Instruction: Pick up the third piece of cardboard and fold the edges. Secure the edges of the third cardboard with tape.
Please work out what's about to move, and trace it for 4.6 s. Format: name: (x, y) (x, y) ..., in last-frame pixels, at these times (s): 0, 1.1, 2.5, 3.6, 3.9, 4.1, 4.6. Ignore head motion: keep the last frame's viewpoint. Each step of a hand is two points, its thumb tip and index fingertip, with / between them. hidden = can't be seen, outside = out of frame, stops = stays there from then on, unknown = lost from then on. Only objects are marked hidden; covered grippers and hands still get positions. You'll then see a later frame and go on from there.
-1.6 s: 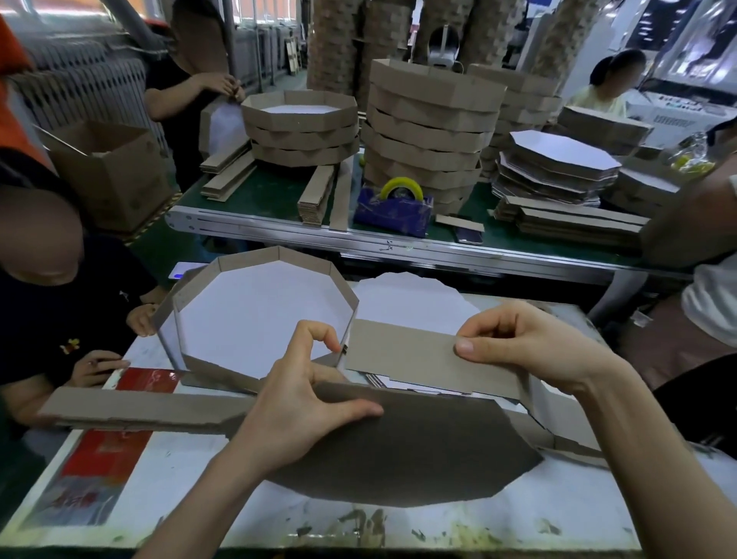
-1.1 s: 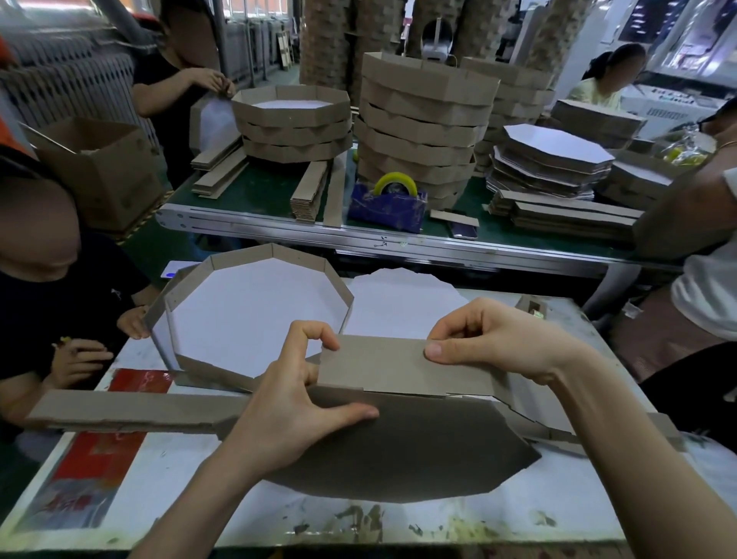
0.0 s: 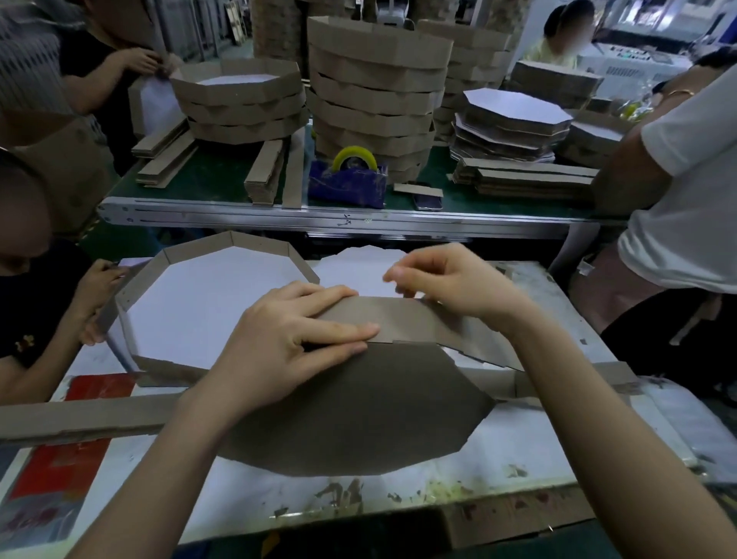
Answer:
polygonal brown cardboard panel: (351, 406) (382, 392) (375, 390) (378, 388) (376, 390) (372, 394) (361, 403)
long creased cardboard strip: (438, 324) (445, 331) (446, 334) (442, 330) (445, 329) (442, 329) (417, 321)
piece of clear tape: hidden hidden hidden hidden (487, 315) (465, 280) (385, 306)
left hand: (359, 343)/(377, 318) (364, 348)/(378, 328) (366, 344)/(378, 326) (363, 338)/(375, 319) (362, 337)/(378, 317) (365, 334)/(381, 318) (362, 318)/(369, 311)
right hand: (389, 271)/(384, 280) (488, 313)/(490, 315) (491, 320)/(490, 325) (500, 342)/(500, 351) (489, 313)/(483, 313) (466, 274)/(458, 274) (407, 294)/(393, 293)

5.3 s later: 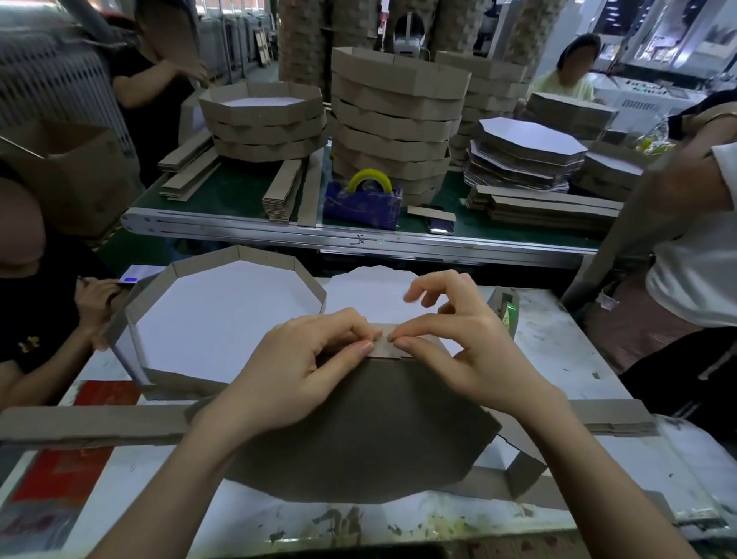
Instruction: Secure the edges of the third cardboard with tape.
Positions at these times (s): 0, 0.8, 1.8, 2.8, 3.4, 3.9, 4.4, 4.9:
polygonal brown cardboard panel: (363, 426) (364, 426) (361, 427) (377, 432) (368, 434) (367, 432) (361, 430) (344, 446)
long creased cardboard strip: (397, 346) (420, 341) (430, 347) (425, 355) (418, 355) (412, 356) (404, 348) (384, 353)
piece of clear tape: (383, 339) (396, 324) (438, 288) hidden hidden hidden (382, 300) (379, 329)
left hand: (368, 343)/(376, 335) (373, 334)/(382, 323) (367, 349)/(364, 258) (377, 366)/(381, 321) (368, 375)/(367, 310) (366, 369)/(373, 333) (358, 359)/(379, 342) (357, 371)/(346, 314)
right hand: (399, 336)/(390, 337) (419, 305)/(399, 312) (434, 294)/(433, 280) (386, 325)/(385, 297) (392, 330)/(388, 306) (380, 332)/(376, 309) (385, 295)/(379, 298) (388, 304)/(378, 320)

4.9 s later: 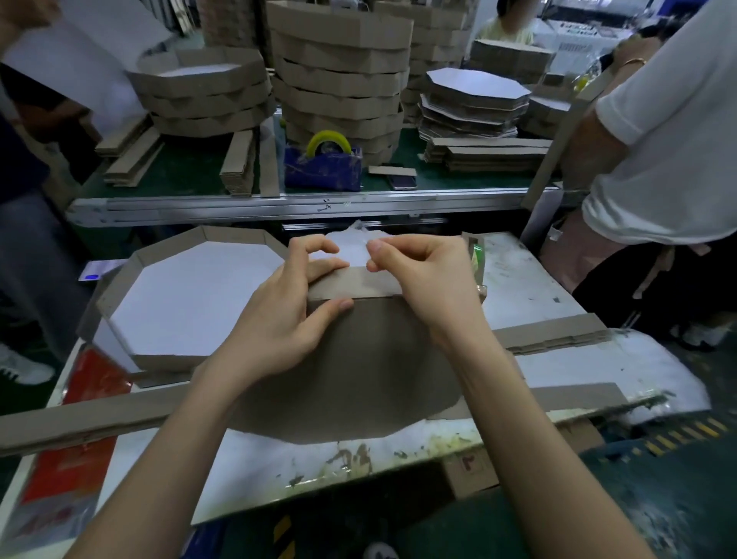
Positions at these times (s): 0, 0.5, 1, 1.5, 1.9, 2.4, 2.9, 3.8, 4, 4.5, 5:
polygonal brown cardboard panel: (351, 369) (336, 392) (342, 392) (341, 388) (340, 387) (351, 382) (365, 375) (363, 371) (367, 374) (380, 378) (389, 375)
long creased cardboard strip: (374, 284) (354, 302) (398, 294) (400, 288) (400, 285) (392, 286) (391, 284) (357, 294) (368, 293) (397, 304) (425, 294)
piece of clear tape: (366, 263) (367, 318) (363, 327) (364, 313) (367, 304) hidden hidden hidden hidden hidden hidden
left hand: (352, 303)/(334, 254) (348, 318)/(355, 284) (347, 316)/(361, 286) (345, 306)/(376, 283) (347, 299)/(375, 271) (372, 312)/(366, 281) (399, 323)/(365, 260) (337, 326)/(306, 260) (379, 319)/(354, 253) (396, 321)/(395, 281) (401, 315)/(410, 291)
right hand: (371, 240)/(365, 254) (374, 298)/(383, 280) (368, 320)/(382, 293) (365, 310)/(384, 275) (363, 309)/(381, 270) (420, 287)/(412, 265) (415, 264)/(395, 273) (377, 277)/(393, 291) (377, 272)/(391, 286) (404, 282)/(408, 296) (464, 223)/(450, 227)

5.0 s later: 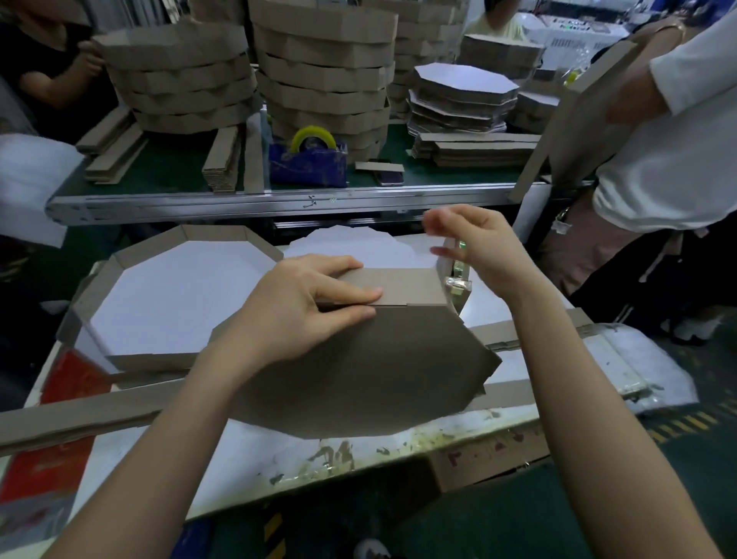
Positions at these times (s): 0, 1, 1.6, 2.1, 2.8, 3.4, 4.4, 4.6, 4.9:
polygonal brown cardboard panel: (357, 369) (385, 334) (381, 330) (379, 332) (356, 348) (330, 366) (333, 366) (336, 360) (342, 358)
long creased cardboard strip: (394, 287) (389, 262) (386, 256) (386, 257) (385, 265) (347, 279) (388, 273) stops
piece of clear tape: hidden hidden hidden (456, 295) (397, 200) (361, 273) (370, 310) hidden hidden
left hand: (370, 308)/(379, 283) (365, 284)/(367, 262) (359, 276)/(365, 255) (360, 277)/(363, 255) (362, 281)/(368, 265) (351, 296)/(343, 247) (380, 281)/(379, 270) (376, 277)/(374, 268) (371, 299)/(364, 261)
right hand: (438, 215)/(424, 220) (452, 277)/(457, 280) (451, 292)/(447, 298) (458, 301)/(453, 308) (410, 198)/(406, 183) (399, 278)/(376, 280) (394, 314)/(366, 308) (399, 338)/(377, 352) (457, 266)/(429, 266)

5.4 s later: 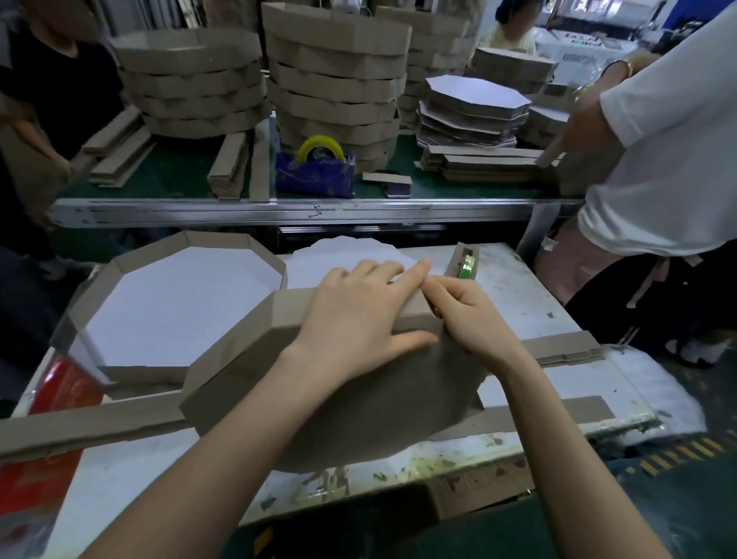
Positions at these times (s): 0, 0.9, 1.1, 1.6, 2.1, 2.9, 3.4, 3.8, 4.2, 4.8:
polygonal brown cardboard panel: (343, 390) (343, 393) (338, 393) (334, 387) (342, 385) (366, 368) (367, 361) (362, 361) (363, 361) (346, 373)
long creased cardboard strip: (294, 309) (351, 307) (349, 305) (358, 308) (384, 304) (383, 286) (376, 278) (373, 276) (375, 274) (370, 280)
piece of clear tape: hidden hidden hidden hidden hidden hidden hidden hidden (454, 304) (422, 250)
left hand: (441, 327)/(429, 245) (360, 329)/(343, 264) (351, 327)/(339, 275) (345, 322)/(344, 281) (355, 318)/(373, 294) (355, 302)/(366, 284) (348, 294)/(359, 276) (346, 292)/(356, 274) (346, 290)/(356, 271) (344, 299)/(354, 279)
right hand: (421, 277)/(433, 314) (358, 284)/(366, 302) (358, 282)/(363, 298) (354, 283)/(356, 300) (374, 277)/(369, 292) (454, 296)/(459, 299) (464, 280)/(456, 287) (454, 292)/(452, 300) (451, 312)/(451, 314) (422, 255)/(423, 246)

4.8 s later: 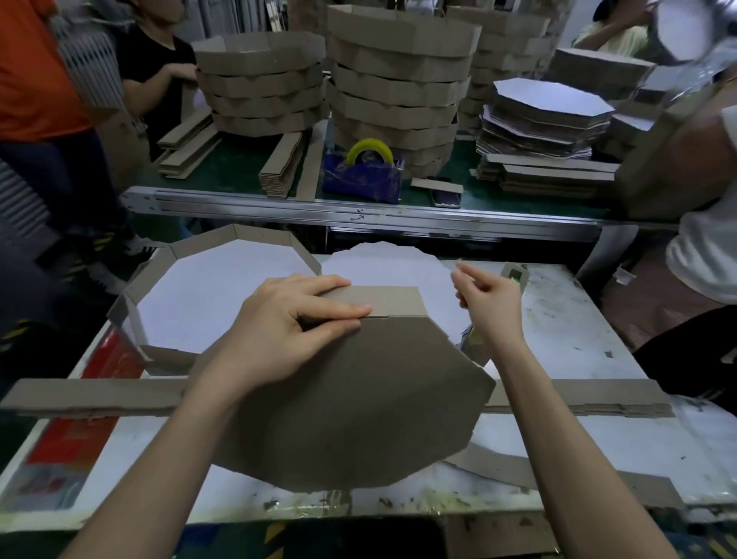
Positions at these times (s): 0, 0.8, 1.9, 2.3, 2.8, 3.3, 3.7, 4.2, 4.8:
polygonal brown cardboard panel: (346, 399) (302, 430) (302, 428) (304, 429) (298, 425) (302, 422) (299, 423) (330, 414) (300, 426)
long creased cardboard strip: (386, 301) (333, 325) (368, 321) (349, 323) (359, 320) (373, 317) (362, 320) (391, 314) (388, 329)
piece of clear tape: (457, 270) (363, 336) (352, 377) (365, 311) (350, 323) (354, 329) hidden hidden hidden
left hand: (355, 319)/(368, 297) (343, 347)/(340, 273) (339, 343)/(355, 293) (344, 347)/(353, 282) (342, 340)/(361, 275) (340, 338)/(358, 306) (335, 341)/(374, 324) (358, 353)/(368, 306) (389, 363)/(377, 282)
right hand: (456, 275)/(460, 264) (370, 331)/(372, 295) (350, 384)/(403, 309) (373, 314)/(416, 263) (363, 329)/(402, 280) (360, 333)/(382, 282) (392, 347)/(396, 299) (425, 305)/(407, 324) (407, 303)/(411, 330)

